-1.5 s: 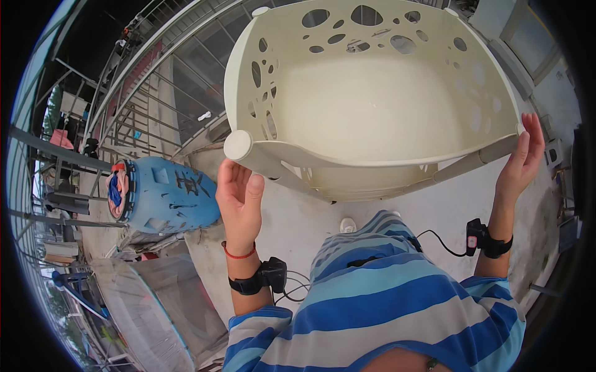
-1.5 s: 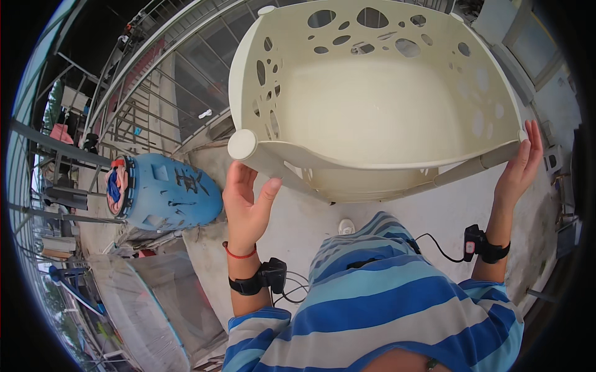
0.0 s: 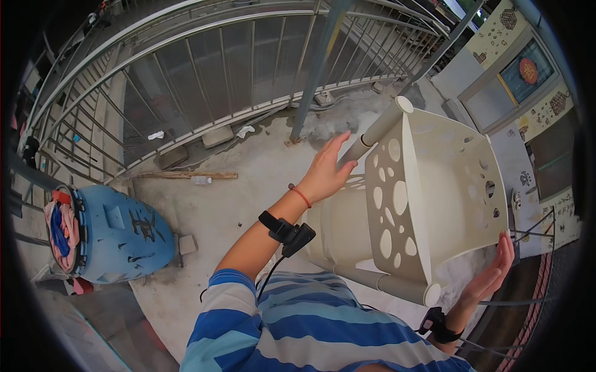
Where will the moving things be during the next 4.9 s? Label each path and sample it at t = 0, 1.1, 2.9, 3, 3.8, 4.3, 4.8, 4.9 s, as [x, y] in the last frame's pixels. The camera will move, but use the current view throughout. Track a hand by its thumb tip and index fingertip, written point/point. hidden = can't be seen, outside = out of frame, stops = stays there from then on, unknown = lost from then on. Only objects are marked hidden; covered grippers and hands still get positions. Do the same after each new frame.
cream plastic tiered basket cart: [410, 205] [407, 210] [473, 197] [385, 225] [465, 198] [403, 214] [410, 226] [412, 244]
left hand: [352, 162]/[347, 133] [339, 156]/[341, 141] outside/[266, 332] [289, 371]/[263, 329] [299, 361]/[273, 318] [315, 355]/[282, 308] [299, 339]/[271, 292] [299, 329]/[277, 282]
right hand: [502, 273]/[508, 242] [443, 329]/[464, 271] [483, 148]/[481, 127] [490, 141]/[487, 121] [478, 135]/[460, 131] [485, 127]/[453, 101] [518, 236]/[513, 198] [525, 256]/[526, 216]

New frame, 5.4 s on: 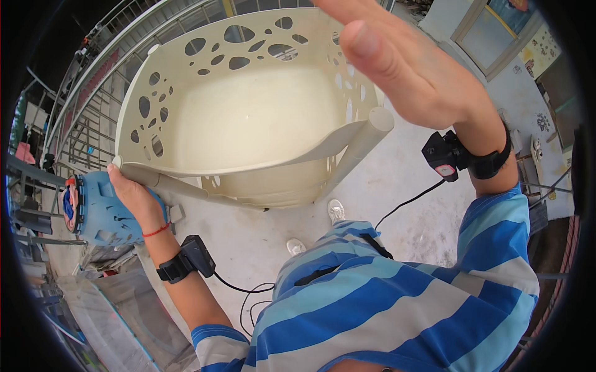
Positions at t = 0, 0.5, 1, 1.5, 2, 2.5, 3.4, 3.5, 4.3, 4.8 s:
cream plastic tiered basket cart: [256, 130] [231, 142] [231, 142] [237, 111] [243, 112] [269, 122] [265, 118] [231, 107] [245, 120] [249, 116]
left hand: [111, 169]/[126, 154] [61, 112]/[85, 97] [95, 90]/[90, 92] [139, 136]/[125, 118] [117, 118]/[124, 97] [142, 8]/outside [175, 35]/[188, 23] [140, 52]/[159, 38] [117, 164]/[113, 144] [109, 166]/[123, 150]
right hand: [338, 71]/[291, 4] [321, 106]/[308, 73] [323, 91]/[309, 62] [338, 134]/[325, 101] [358, 106]/[370, 60] [396, 108]/[411, 71] [382, 105]/[404, 70] [368, 105]/[395, 69] outside [354, 97]/[346, 103]

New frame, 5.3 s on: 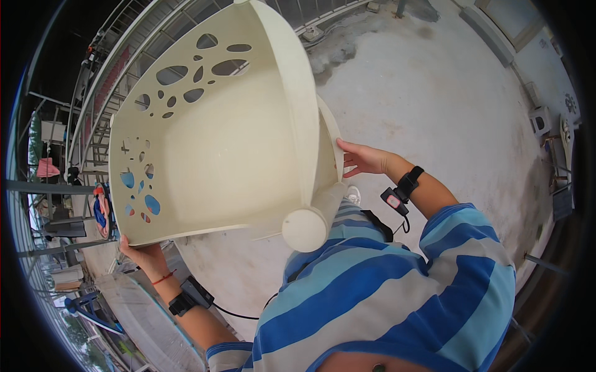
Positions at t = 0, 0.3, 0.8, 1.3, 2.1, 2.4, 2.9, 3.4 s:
cream plastic tiered basket cart: [242, 149] [224, 155] [230, 232] [240, 250] [258, 258] [261, 263] [273, 268] [276, 295]
left hand: [122, 234]/[129, 211] [129, 269]/[132, 247] [186, 317]/[185, 304] [230, 338]/[229, 328] [263, 347]/[263, 339] [270, 346]/[272, 340] [283, 349]/[285, 343] outside/[316, 371]
right hand: [339, 139]/[329, 153] [322, 150]/[330, 149] [308, 164]/[318, 152] [300, 174]/[300, 157] [286, 161]/[301, 161] [288, 166]/[300, 168] [318, 167]/[326, 157] [298, 159]/[303, 151]

